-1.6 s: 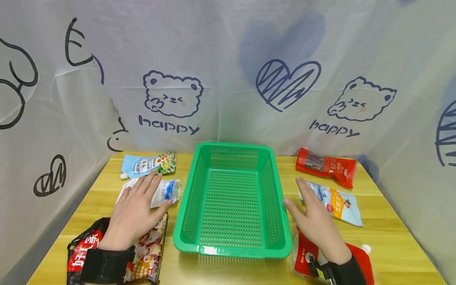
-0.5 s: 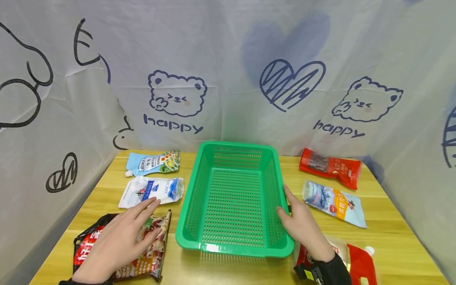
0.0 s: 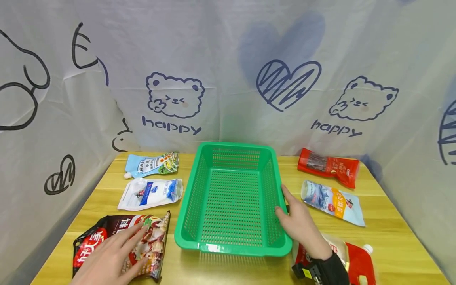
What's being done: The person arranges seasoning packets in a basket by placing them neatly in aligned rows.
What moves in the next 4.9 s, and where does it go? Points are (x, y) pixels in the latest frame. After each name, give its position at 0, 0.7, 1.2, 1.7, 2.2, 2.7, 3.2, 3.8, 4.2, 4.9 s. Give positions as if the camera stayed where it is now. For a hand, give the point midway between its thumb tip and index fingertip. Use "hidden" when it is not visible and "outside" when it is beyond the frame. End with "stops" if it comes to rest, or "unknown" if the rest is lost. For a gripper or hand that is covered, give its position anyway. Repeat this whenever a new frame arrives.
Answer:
dark brown fish seasoning packet: (123, 246) (123, 246) (123, 246) (122, 248) (122, 247) (117, 243) (121, 228) (144, 196) (164, 183) (199, 176)
left hand: (154, 239) (153, 252) (156, 251) (153, 249) (149, 242) (142, 237) (140, 220) (156, 196) (174, 183) (206, 177)

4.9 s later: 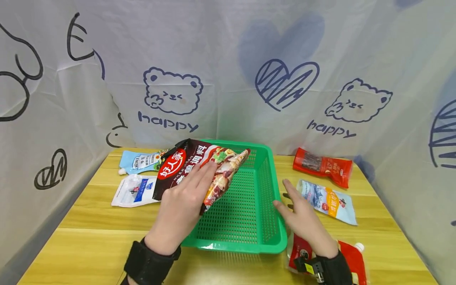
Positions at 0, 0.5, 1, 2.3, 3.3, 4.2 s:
dark brown fish seasoning packet: (197, 173) (201, 173) (204, 175) (228, 168) (238, 161) (229, 161)
left hand: (203, 174) (211, 173) (219, 178) (218, 181) (218, 173) (209, 171)
right hand: (275, 186) (271, 171) (250, 164) (261, 167) (271, 164) (263, 164)

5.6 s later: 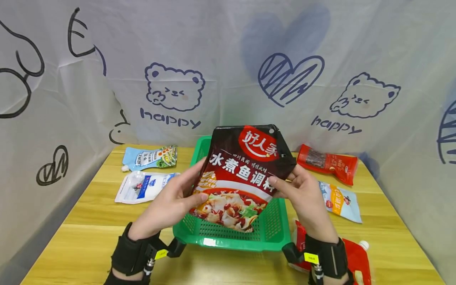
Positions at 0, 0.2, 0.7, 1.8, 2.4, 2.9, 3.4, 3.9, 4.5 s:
dark brown fish seasoning packet: (241, 178) (241, 183) (241, 181) (243, 152) (237, 146) (237, 146) (237, 144) stops
left hand: (209, 173) (210, 176) (212, 174) (190, 180) (190, 184) stops
right hand: (267, 167) (265, 175) (264, 175) (259, 146) (248, 138) (247, 137) (251, 132) (257, 129) (277, 127)

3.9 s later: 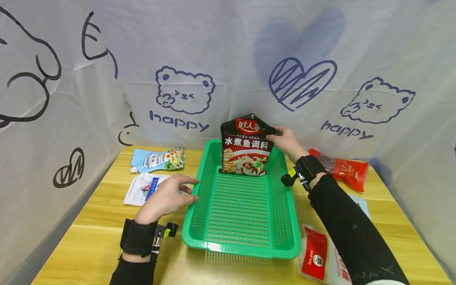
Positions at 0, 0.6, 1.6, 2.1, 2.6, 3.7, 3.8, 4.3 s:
red and white spouted sugar pouch: (340, 262) (340, 262) (340, 262) (340, 262) (343, 265) (343, 263) (345, 259) (340, 240)
right hand: (265, 133) (287, 131) (314, 192) (311, 227) (313, 237) (317, 228) (320, 225) (328, 208)

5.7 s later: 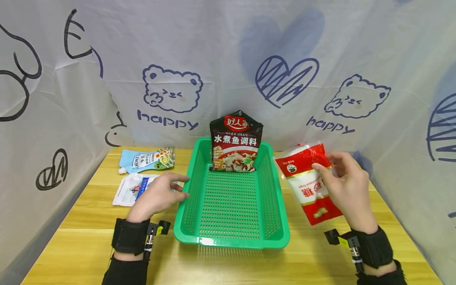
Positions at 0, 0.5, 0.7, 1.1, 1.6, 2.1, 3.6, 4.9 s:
red and white spouted sugar pouch: (311, 185) (292, 172) (282, 170) (261, 175) (244, 184) (240, 186) (238, 192) (229, 167)
left hand: (190, 184) (190, 185) (189, 185) (189, 185) (190, 185) (190, 171) (220, 169) (197, 152)
right hand: (314, 161) (300, 147) (295, 146) (276, 153) (258, 162) (252, 164) (246, 173) (256, 162)

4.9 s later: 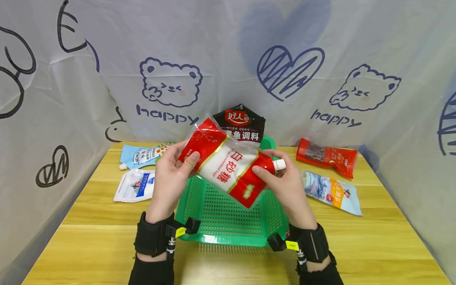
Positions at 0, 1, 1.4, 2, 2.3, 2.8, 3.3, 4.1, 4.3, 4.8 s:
red and white spouted sugar pouch: (229, 165) (238, 177) (236, 181) (232, 169) (231, 164) (234, 167) (235, 176) (230, 182) (230, 177) (230, 171)
left hand: (196, 148) (210, 164) (212, 168) (204, 159) (203, 157) (205, 159) (217, 169) (221, 171) (219, 167) (216, 160)
right hand: (257, 158) (267, 163) (264, 162) (264, 156) (260, 158) (262, 159) (257, 166) (251, 168) (254, 162) (249, 161)

